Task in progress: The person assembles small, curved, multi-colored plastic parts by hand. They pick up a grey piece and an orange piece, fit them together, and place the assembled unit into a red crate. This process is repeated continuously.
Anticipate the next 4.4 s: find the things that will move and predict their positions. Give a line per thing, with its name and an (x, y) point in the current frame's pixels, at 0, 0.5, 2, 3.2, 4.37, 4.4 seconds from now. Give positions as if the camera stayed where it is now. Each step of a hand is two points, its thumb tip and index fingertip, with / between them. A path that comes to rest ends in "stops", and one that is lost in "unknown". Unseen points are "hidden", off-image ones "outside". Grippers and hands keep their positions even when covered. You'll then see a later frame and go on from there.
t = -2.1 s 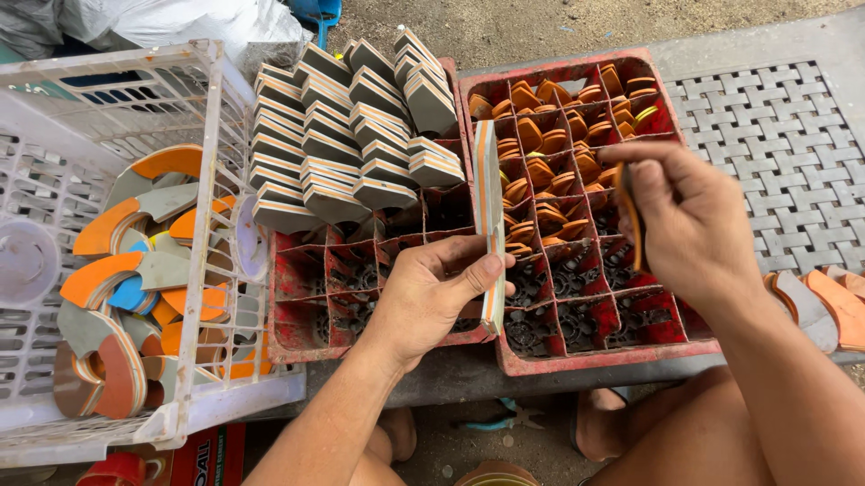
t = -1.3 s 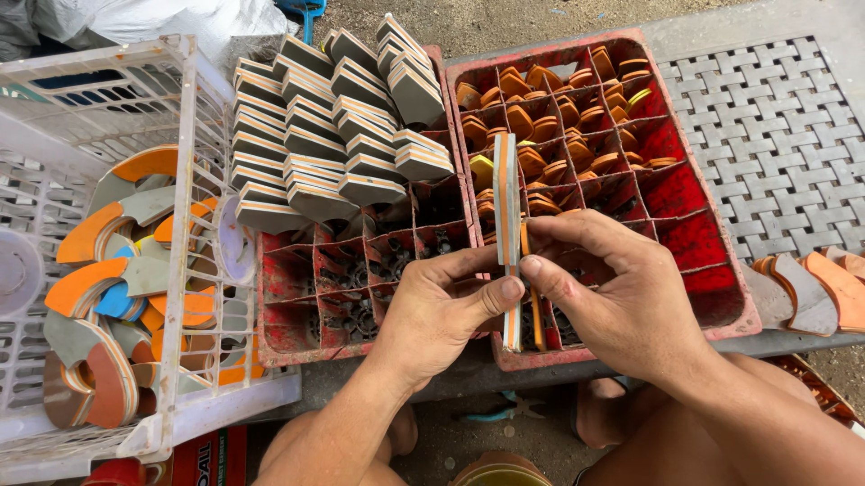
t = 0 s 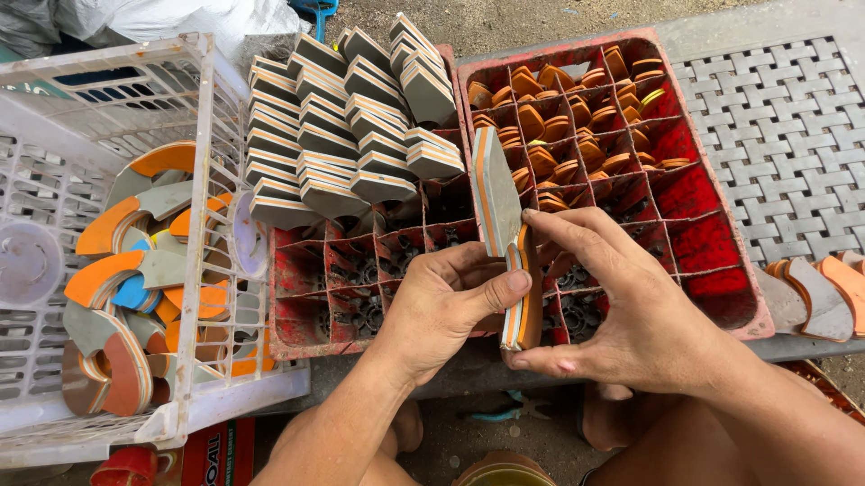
grey curved layered plastic piece: (504, 236) (504, 237) (481, 224) (492, 227) (497, 232) (497, 232)
left hand: (518, 278)/(527, 255) (522, 281)/(529, 249) (504, 264)/(515, 245) (506, 268)/(517, 248) (513, 272)/(524, 245) (513, 272)/(524, 246)

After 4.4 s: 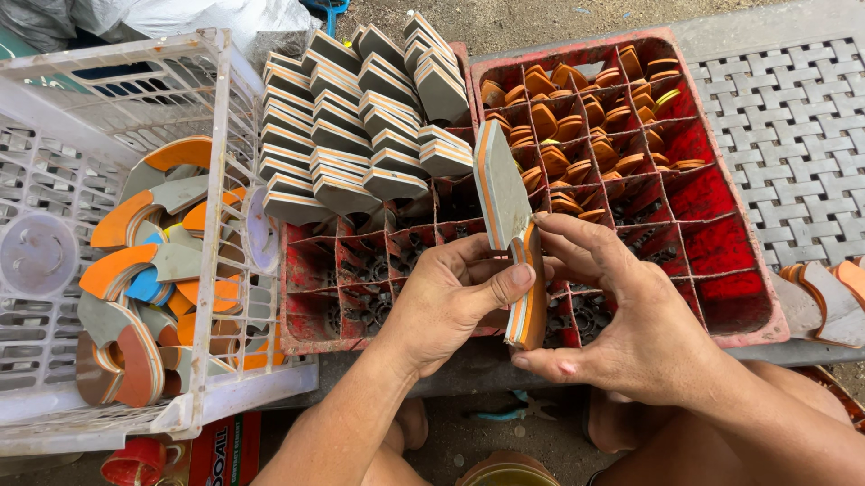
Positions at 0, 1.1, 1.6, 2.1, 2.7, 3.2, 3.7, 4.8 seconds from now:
grey curved layered plastic piece: (510, 229) (460, 256) (539, 221) (575, 203) (573, 204) (595, 210) (584, 202) (587, 218)
small orange curved plastic piece: (534, 289) (525, 283) (570, 302) (553, 270) (552, 275) (582, 284) (568, 273) (575, 291)
left hand: (525, 270)/(535, 244) (518, 283)/(534, 251) (557, 318)/(544, 266) (569, 338)/(545, 252) (563, 341)/(541, 250) (546, 319)/(545, 291) (541, 307)/(534, 287) (539, 317)/(536, 289)
right hand: (526, 365)/(542, 217) (533, 326)/(558, 264) (570, 258)/(571, 252) (595, 230)/(602, 217) (596, 238)/(597, 216) (649, 254)/(621, 216) (605, 242)/(607, 218) (631, 269)/(620, 234)

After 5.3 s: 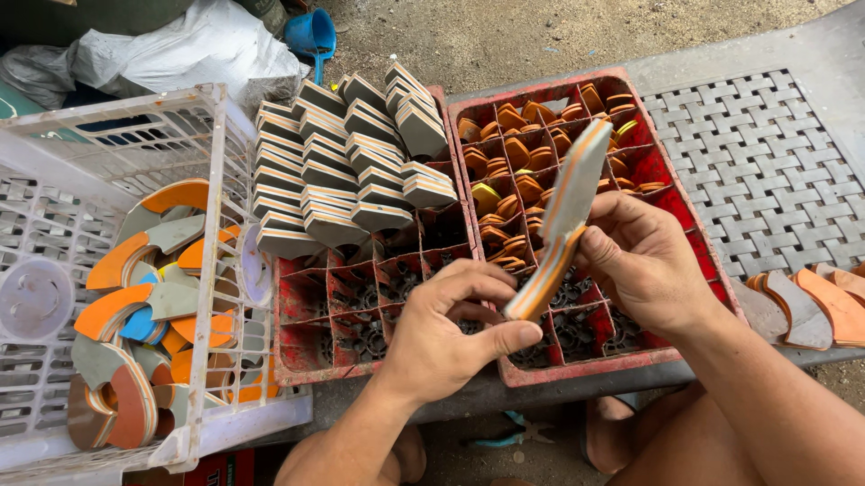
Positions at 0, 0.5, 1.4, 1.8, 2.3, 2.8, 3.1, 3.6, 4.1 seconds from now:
grey curved layered plastic piece: (562, 223) (541, 246) (573, 235) (575, 234) (575, 235) (575, 235) (574, 237) (571, 235) (565, 236)
left hand: (526, 322)/(518, 299) (542, 311)/(538, 295) (537, 308)/(531, 287) (535, 310)/(530, 288) (532, 308)/(527, 287) (531, 307)/(527, 288) (530, 308)/(526, 289) (531, 308)/(524, 289) (523, 299)/(521, 284)
right hand: (585, 235)/(570, 223) (535, 274)/(526, 252) (571, 256)/(535, 223) (570, 261)/(533, 225) (566, 265)/(534, 228) (565, 266)/(532, 228) (564, 268)/(532, 229) (566, 265)/(535, 229) (547, 263)/(529, 230)

